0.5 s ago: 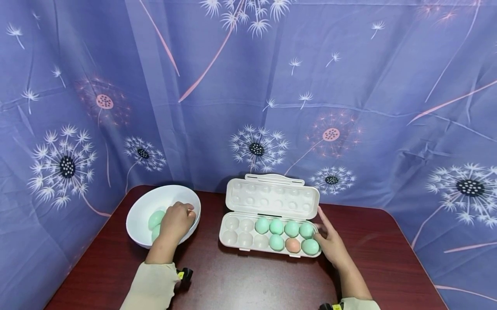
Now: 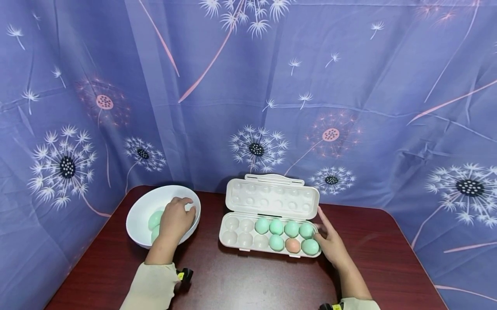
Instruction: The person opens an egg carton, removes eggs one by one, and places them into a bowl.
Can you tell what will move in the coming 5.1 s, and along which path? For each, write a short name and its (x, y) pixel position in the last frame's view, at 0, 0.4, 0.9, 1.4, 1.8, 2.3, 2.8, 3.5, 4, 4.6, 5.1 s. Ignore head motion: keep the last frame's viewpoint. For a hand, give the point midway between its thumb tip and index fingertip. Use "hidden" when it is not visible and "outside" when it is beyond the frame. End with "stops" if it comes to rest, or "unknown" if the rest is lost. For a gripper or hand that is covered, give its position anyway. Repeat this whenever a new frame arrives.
left hand: (195, 204) (200, 202) (215, 203) (235, 212) (249, 221) (258, 225) (264, 223) (267, 225) (266, 226) (266, 226) (265, 222)

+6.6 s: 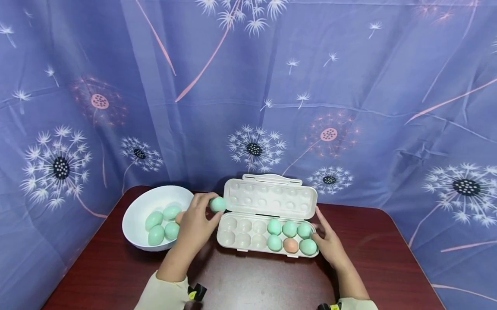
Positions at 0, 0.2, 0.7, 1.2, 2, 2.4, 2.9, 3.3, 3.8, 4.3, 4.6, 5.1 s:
green egg: (218, 204) (205, 203) (181, 207) (179, 214) (181, 221) (183, 222) stops
left hand: (223, 204) (210, 202) (185, 206) (183, 213) (186, 221) (188, 221) (188, 223) (190, 222) (190, 222) (188, 222) (188, 222) (189, 211)

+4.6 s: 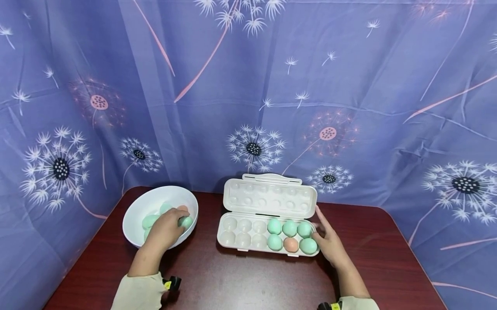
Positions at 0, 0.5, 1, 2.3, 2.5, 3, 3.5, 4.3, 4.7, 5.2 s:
green egg: (275, 243) (275, 243) (275, 243) (275, 243) (275, 243) (275, 243) (275, 243) (274, 239) (269, 232) (248, 222)
left hand: (188, 222) (189, 211) (197, 203) (272, 234) (277, 236) (281, 240) (281, 240) (280, 237) (275, 231) (254, 222)

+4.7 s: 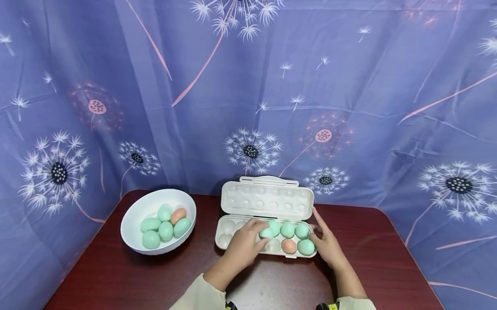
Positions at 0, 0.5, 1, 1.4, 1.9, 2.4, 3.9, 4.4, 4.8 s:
green egg: (266, 233) (246, 224) (214, 217) (195, 220) (177, 219) (169, 230) stops
left hand: (272, 232) (252, 224) (219, 217) (200, 217) (182, 216) (174, 228) (172, 236) stops

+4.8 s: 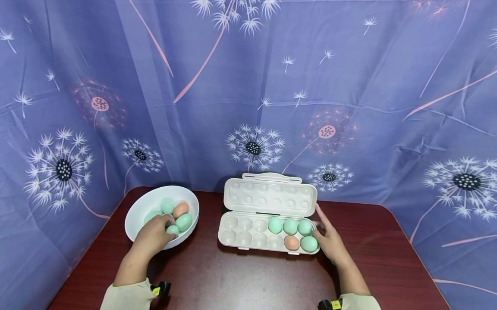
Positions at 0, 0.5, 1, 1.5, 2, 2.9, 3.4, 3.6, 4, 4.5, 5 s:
left hand: (177, 232) (179, 232) (179, 230) (182, 219) (202, 210) (238, 211) (259, 216) (264, 218) (272, 220) (277, 220) (279, 222)

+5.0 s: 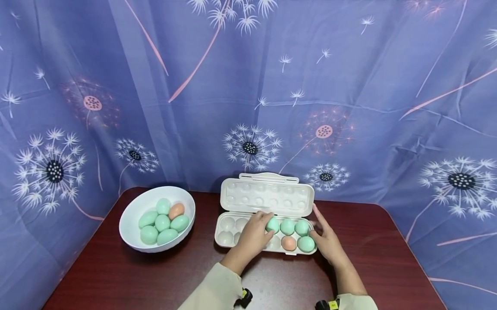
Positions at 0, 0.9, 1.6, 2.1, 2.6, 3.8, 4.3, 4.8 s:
green egg: (273, 226) (273, 227) (273, 226) (271, 223) (262, 217) (224, 201) (204, 198) (190, 196)
left hand: (276, 223) (276, 227) (277, 225) (275, 222) (266, 217) (227, 200) (205, 195) (192, 194)

